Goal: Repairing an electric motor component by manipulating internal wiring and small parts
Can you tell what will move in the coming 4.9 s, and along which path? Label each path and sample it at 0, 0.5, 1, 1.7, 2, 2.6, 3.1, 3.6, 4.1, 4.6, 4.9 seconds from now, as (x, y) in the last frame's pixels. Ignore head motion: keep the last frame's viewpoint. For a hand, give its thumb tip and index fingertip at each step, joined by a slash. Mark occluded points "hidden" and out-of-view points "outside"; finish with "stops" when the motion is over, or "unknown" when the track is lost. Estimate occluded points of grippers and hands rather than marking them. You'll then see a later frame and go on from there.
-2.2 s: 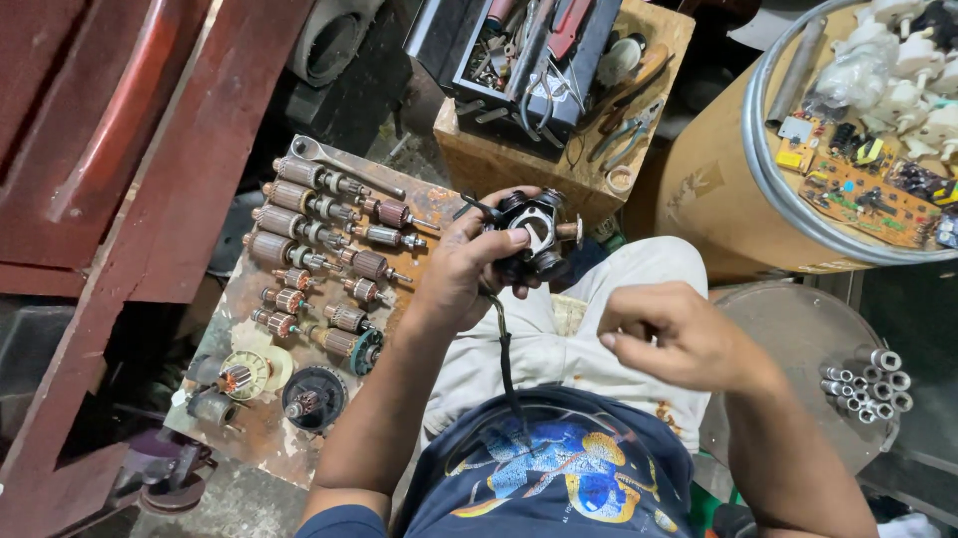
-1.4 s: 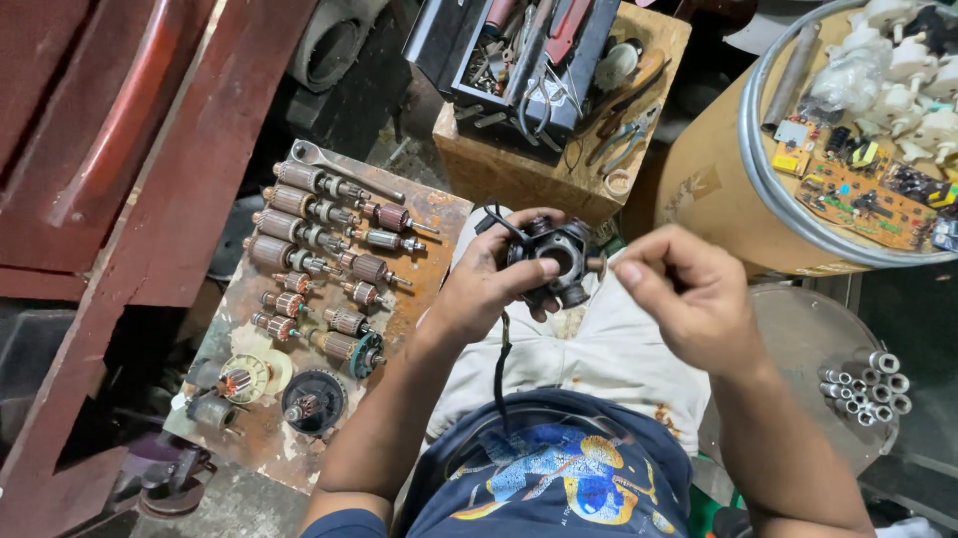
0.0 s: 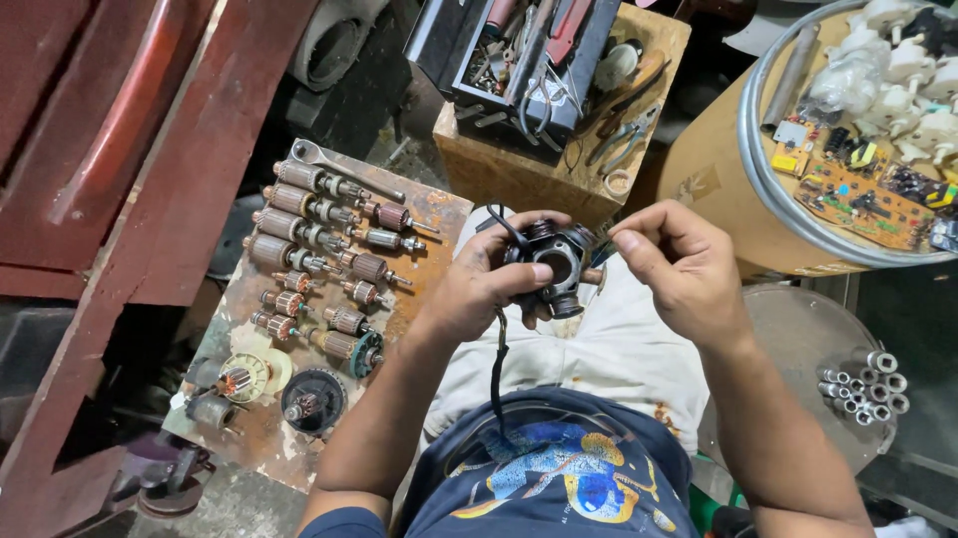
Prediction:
black stator coil with cable: (549, 267) (550, 271) (542, 268) (529, 246) (539, 255) (541, 253) (548, 268) (543, 269) (532, 253) (540, 261) (551, 275)
left hand: (546, 271)/(562, 213) (547, 275)/(565, 225) (538, 276)/(555, 212) (513, 244)/(541, 188) (527, 254)/(554, 198) (525, 253)/(549, 195) (542, 272)/(564, 214) (541, 264)/(569, 211) (517, 252)/(545, 199) (526, 261)/(556, 206) (540, 277)/(567, 222)
right hand: (621, 239)/(616, 233) (653, 217)/(643, 217) (672, 233)/(661, 233) (633, 257)/(629, 257) (594, 287)/(585, 254) (591, 296)/(605, 249) (614, 247)/(607, 243) (608, 256)/(597, 254) (613, 288)/(613, 289) (602, 299)/(592, 293) (625, 247)/(613, 248)

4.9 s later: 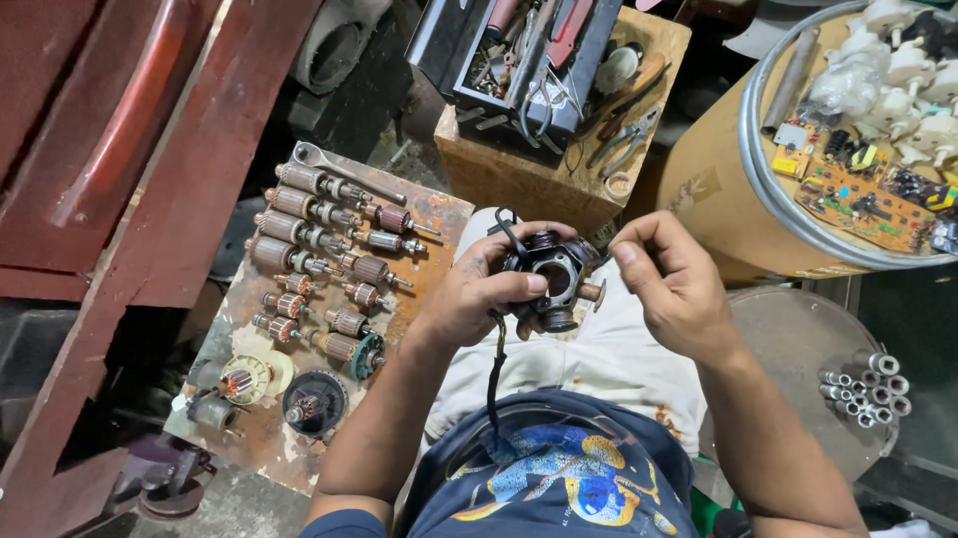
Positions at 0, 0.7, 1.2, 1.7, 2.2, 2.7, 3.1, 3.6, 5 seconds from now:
black stator coil with cable: (551, 279) (550, 284) (518, 246) (542, 267) (539, 262) (536, 261) (537, 259) (545, 264) (517, 241)
left hand: (541, 281)/(567, 226) (541, 287)/(564, 241) (505, 240)/(525, 195) (533, 268)/(554, 217) (529, 262)/(548, 212) (532, 259)/(544, 209) (531, 260)/(541, 207) (537, 266)/(551, 210) (509, 245)/(514, 186)
right hand: (625, 252)/(613, 252) (646, 237)/(637, 234) (647, 254)/(642, 252) (610, 262)/(598, 265) (601, 284)/(589, 289) (609, 302)/(595, 304) (626, 304)/(614, 307) (605, 291)/(588, 306) (609, 292)/(594, 298)

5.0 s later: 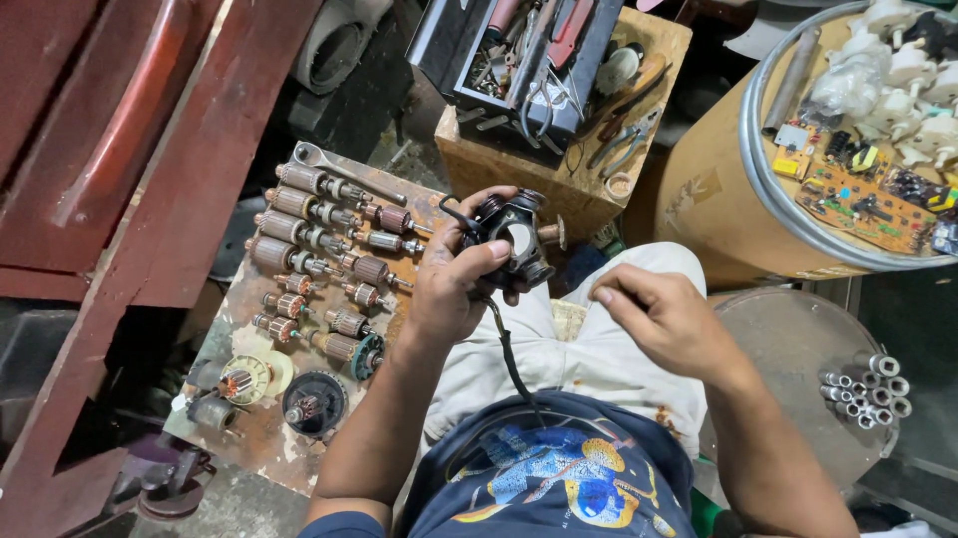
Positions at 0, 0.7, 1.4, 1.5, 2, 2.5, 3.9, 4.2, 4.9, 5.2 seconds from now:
black stator coil with cable: (512, 242) (548, 279) (539, 275) (535, 260) (544, 265) (524, 253) (542, 288) (516, 246) (543, 282) (542, 275)
left hand: (504, 246)/(508, 186) (542, 284)/(556, 223) (536, 287)/(546, 228) (535, 272)/(537, 212) (540, 272)/(547, 207) (513, 258)/(524, 199) (533, 293)/(553, 236) (507, 251)/(518, 196) (535, 291)/(558, 227) (542, 283)/(552, 225)
right hand: (605, 292)/(590, 298) (615, 254)/(604, 249) (665, 254)/(648, 248) (644, 324)/(635, 329) (595, 303)/(586, 258) (635, 262)/(633, 259) (631, 233)/(615, 233) (601, 332)/(600, 337) (610, 269)/(599, 267) (624, 275)/(613, 277)

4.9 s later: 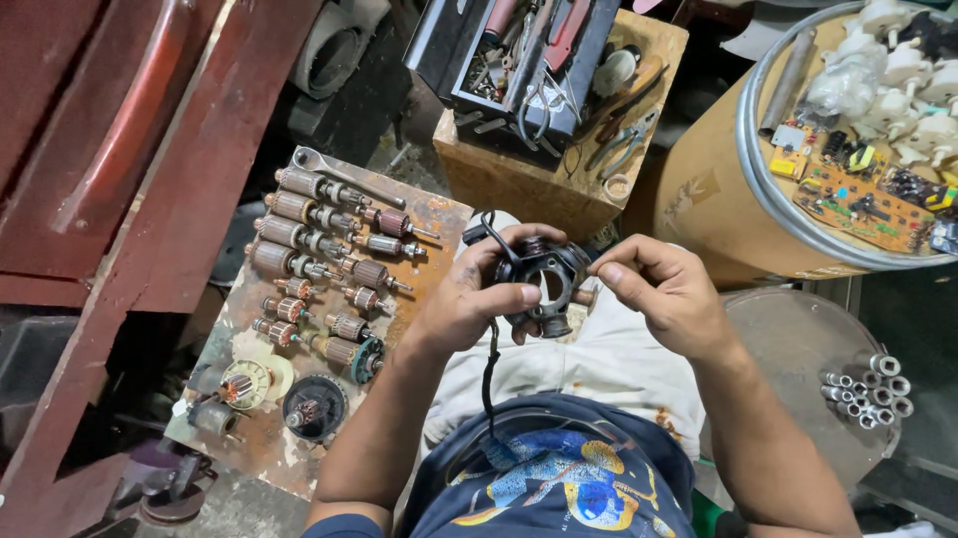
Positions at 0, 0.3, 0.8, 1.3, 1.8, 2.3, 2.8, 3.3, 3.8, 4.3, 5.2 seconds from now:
black stator coil with cable: (543, 284) (542, 277) (550, 295) (546, 297) (536, 268) (537, 264) (533, 262) (526, 257) (537, 269) (527, 260) (521, 252)
left hand: (536, 293)/(559, 229) (542, 285)/(553, 228) (544, 302)/(560, 248) (539, 306)/(559, 252) (531, 277)/(539, 214) (533, 271)/(535, 213) (528, 267)/(530, 207) (522, 261)/(524, 203) (536, 279)/(539, 219) (515, 262)/(529, 204) (513, 270)/(518, 203)
right hand: (611, 271)/(599, 269) (624, 277)/(613, 279) (643, 252)/(632, 254) (652, 241)/(638, 243) (610, 293)/(606, 306) (599, 276)/(586, 265) (607, 274)/(585, 291) (581, 325)/(564, 327) (660, 254)/(642, 255) (633, 308)/(619, 313) (655, 263)/(690, 216)

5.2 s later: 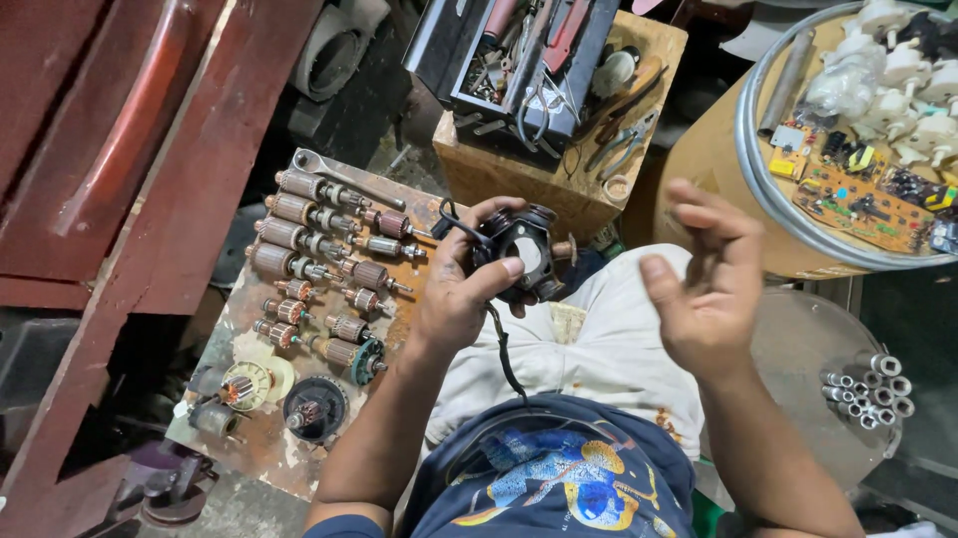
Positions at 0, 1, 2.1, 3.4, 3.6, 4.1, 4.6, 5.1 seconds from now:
black stator coil with cable: (519, 253) (541, 272) (535, 264) (541, 270) (515, 243) (520, 251) (544, 267) (529, 252)
left hand: (511, 271)/(515, 204) (540, 281)/(542, 219) (536, 271)/(532, 211) (540, 280)/(541, 217) (514, 245)/(509, 195) (522, 256)/(520, 204) (541, 274)/(543, 207) (520, 255)/(521, 197)
right hand: (653, 263)/(688, 216) (606, 277)/(596, 276) (583, 270)/(581, 253) (616, 234)/(614, 232) (589, 301)/(588, 299) (657, 308)/(659, 304) (603, 301)/(593, 243) (609, 290)/(591, 288)

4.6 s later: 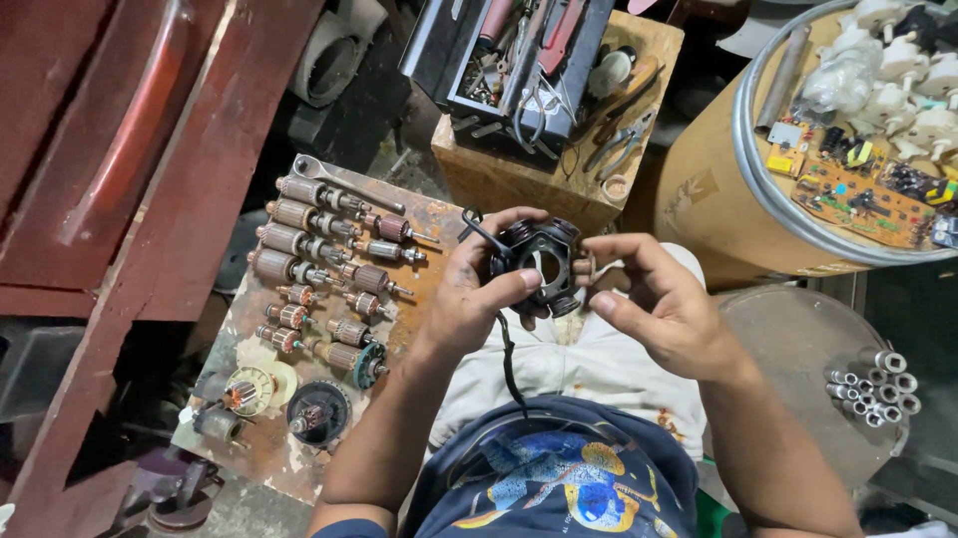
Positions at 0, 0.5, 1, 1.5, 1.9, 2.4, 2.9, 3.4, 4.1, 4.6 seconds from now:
black stator coil with cable: (540, 267) (525, 253) (543, 281) (536, 272) (543, 281) (531, 272) (507, 241) (531, 263) (545, 290) (511, 253)
left hand: (537, 274)/(538, 208) (516, 256)/(517, 199) (536, 289)/(547, 228) (527, 277)/(544, 217) (537, 288)/(552, 223) (527, 273)/(544, 210) (503, 243)/(504, 188) (522, 272)/(532, 204) (539, 299)/(556, 239) (505, 253)/(508, 195)
right hand: (600, 301)/(590, 243) (605, 290)/(588, 288) (614, 243)/(607, 242) (603, 277)/(590, 259) (611, 252)/(602, 249) (620, 233)/(613, 232) (616, 291)/(619, 293) (605, 268)/(589, 264) (612, 249)/(602, 249) (599, 299)/(588, 304)

